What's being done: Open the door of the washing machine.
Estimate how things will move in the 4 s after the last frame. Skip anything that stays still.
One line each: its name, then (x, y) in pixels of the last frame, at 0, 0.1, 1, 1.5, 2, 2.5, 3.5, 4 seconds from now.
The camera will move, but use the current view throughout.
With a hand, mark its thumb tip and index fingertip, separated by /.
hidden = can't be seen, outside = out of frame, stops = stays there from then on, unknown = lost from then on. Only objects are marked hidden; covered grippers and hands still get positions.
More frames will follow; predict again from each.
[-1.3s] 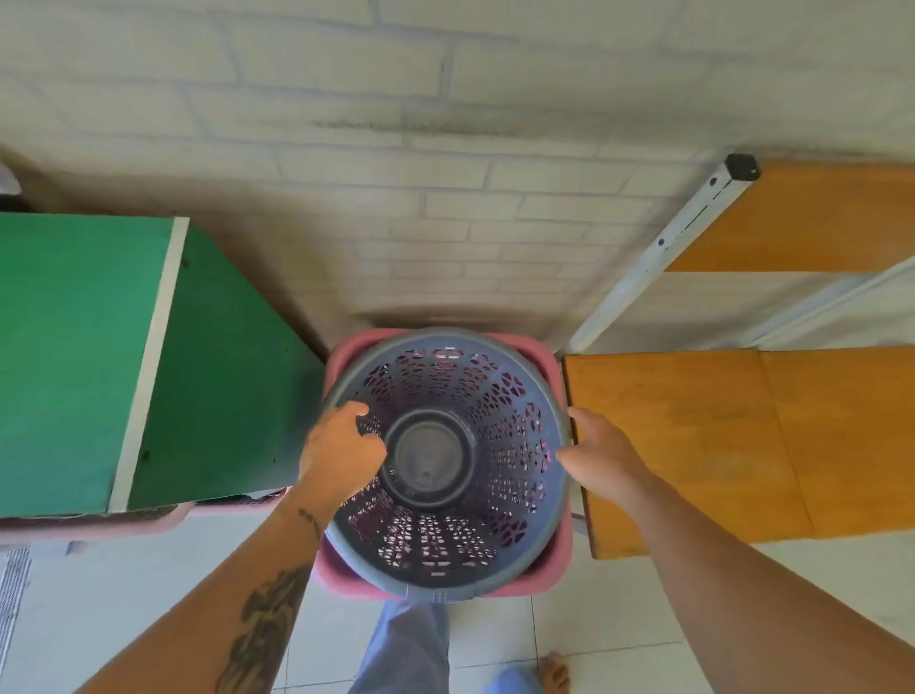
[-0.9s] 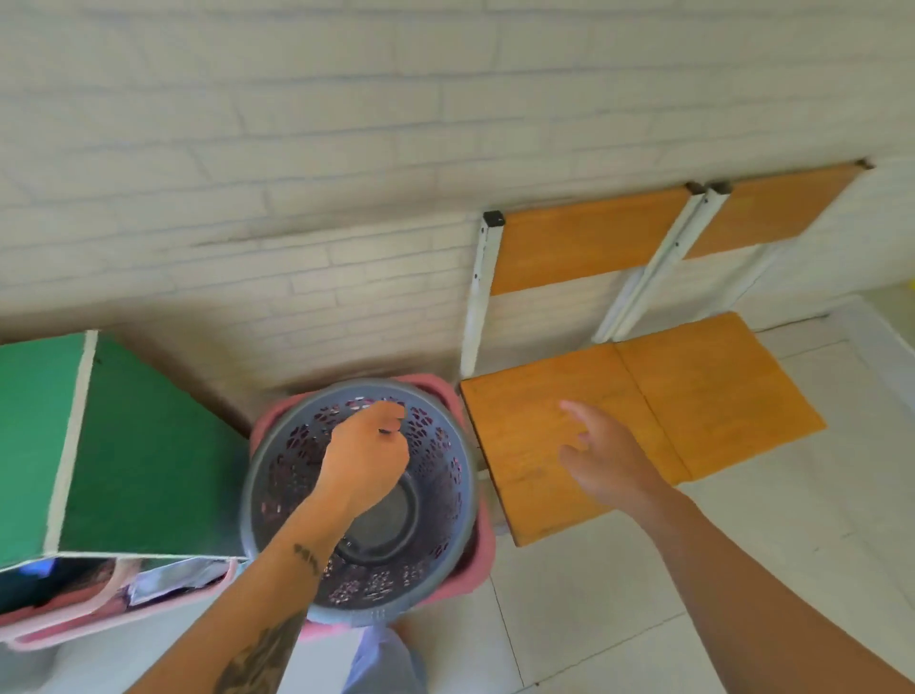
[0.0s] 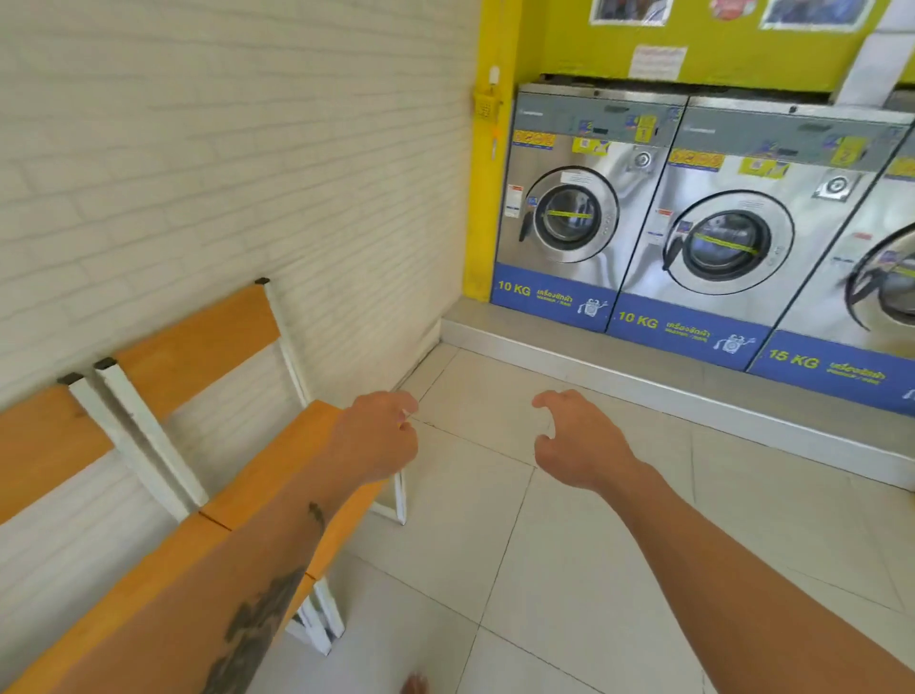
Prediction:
round steel washing machine door: (729, 243) (729, 243) (729, 243) (729, 243) (729, 243) (729, 243) (733, 248) (750, 254)
left hand: (408, 413)/(428, 401) (460, 368)/(476, 358) (669, 227)/(671, 227) (683, 205)/(689, 203) (690, 200)/(696, 195) (683, 211)/(688, 204) (689, 228)/(693, 224) (740, 245)/(741, 242)
right hand: (548, 428)/(539, 391) (585, 391)/(577, 359) (751, 243)/(752, 234) (738, 222)/(741, 212) (715, 217)/(719, 213) (695, 233)/(694, 231) (691, 250)/(691, 245) (748, 262)/(746, 255)

